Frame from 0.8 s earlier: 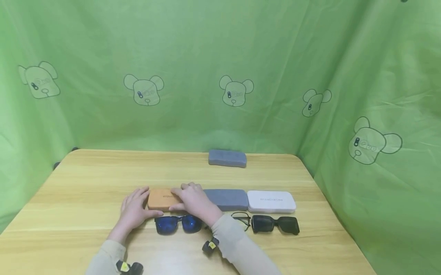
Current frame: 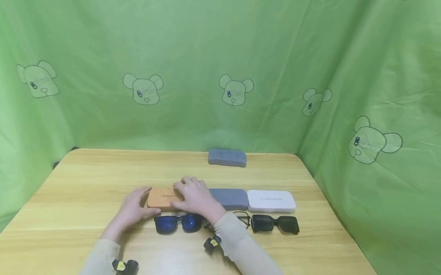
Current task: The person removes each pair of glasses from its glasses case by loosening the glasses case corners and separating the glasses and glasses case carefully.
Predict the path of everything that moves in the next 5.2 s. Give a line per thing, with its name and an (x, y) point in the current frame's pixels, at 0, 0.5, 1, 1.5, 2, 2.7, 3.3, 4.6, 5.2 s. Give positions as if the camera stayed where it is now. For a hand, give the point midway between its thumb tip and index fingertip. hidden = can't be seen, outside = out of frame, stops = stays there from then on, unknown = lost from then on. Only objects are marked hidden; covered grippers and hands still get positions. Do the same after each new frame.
gray glasses case: (227, 157) (227, 157) (227, 157) (227, 157) (227, 157) (227, 157) (225, 156) (221, 154) (217, 151)
left hand: (167, 196) (164, 186) (169, 177) (182, 167) (197, 158) (219, 152) (223, 152) (220, 153) (215, 150)
right hand: (184, 194) (190, 188) (202, 179) (224, 170) (238, 160) (246, 156) (248, 156) (244, 153) (241, 150)

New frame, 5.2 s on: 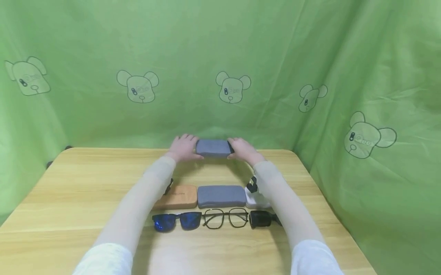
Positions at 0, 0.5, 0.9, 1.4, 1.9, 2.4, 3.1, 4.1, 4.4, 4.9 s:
gray glasses case: (214, 148) (209, 145) (203, 145) (191, 145) (176, 148) (159, 154) (138, 165) (114, 182) (109, 188) (109, 196)
left hand: (212, 147) (205, 143) (199, 143) (186, 144) (170, 147) (155, 152) (133, 162) (109, 179) (107, 186) (106, 196)
right hand: (239, 148) (233, 145) (228, 145) (217, 146) (203, 149) (189, 155) (170, 166) (147, 182) (142, 187) (140, 194)

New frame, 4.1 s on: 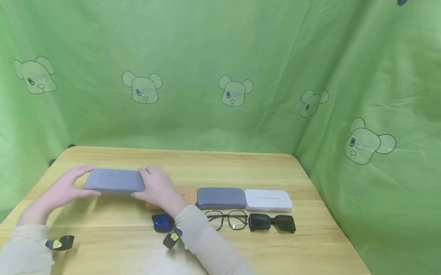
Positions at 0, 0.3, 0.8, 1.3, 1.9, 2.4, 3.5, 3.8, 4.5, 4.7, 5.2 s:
gray glasses case: (116, 181) (111, 186) (111, 195) (114, 197) stops
left hand: (111, 178) (109, 185) (108, 195) (110, 197) (112, 198) (114, 197) (108, 194) (113, 198) stops
right hand: (148, 182) (143, 187) (141, 194) (142, 197) (146, 198) (147, 197) (132, 196) stops

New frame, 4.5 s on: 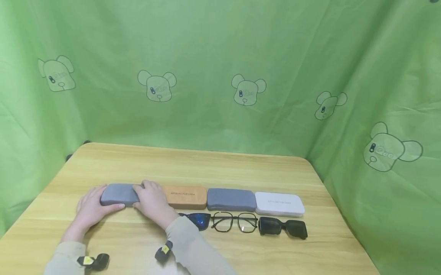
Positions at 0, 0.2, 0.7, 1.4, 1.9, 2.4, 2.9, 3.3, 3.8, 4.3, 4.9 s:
right hand: (145, 194) (145, 194) (145, 193) (145, 189) (146, 185) (147, 183) (148, 181) (148, 180) (147, 178) (147, 175) (138, 180)

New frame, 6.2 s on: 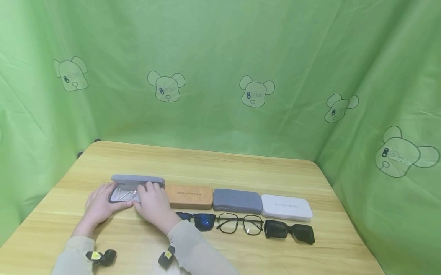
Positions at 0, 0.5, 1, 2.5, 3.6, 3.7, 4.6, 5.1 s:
thin metal-framed glasses: (134, 195) (133, 195) (133, 193) (133, 195) (133, 191) (133, 192) (134, 199) (133, 208)
right hand: (149, 195) (152, 193) (153, 194) (151, 194) (150, 192) (150, 193) (152, 200) (152, 209)

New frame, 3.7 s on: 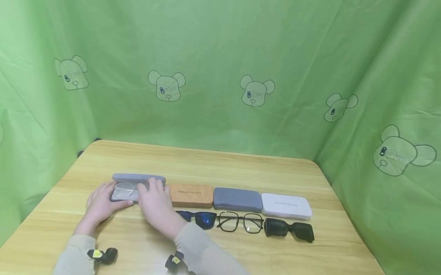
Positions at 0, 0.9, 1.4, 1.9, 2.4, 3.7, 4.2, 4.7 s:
thin metal-framed glasses: (134, 190) (135, 198) (134, 207) (137, 213) stops
right hand: (151, 191) (153, 199) (153, 207) (154, 213) stops

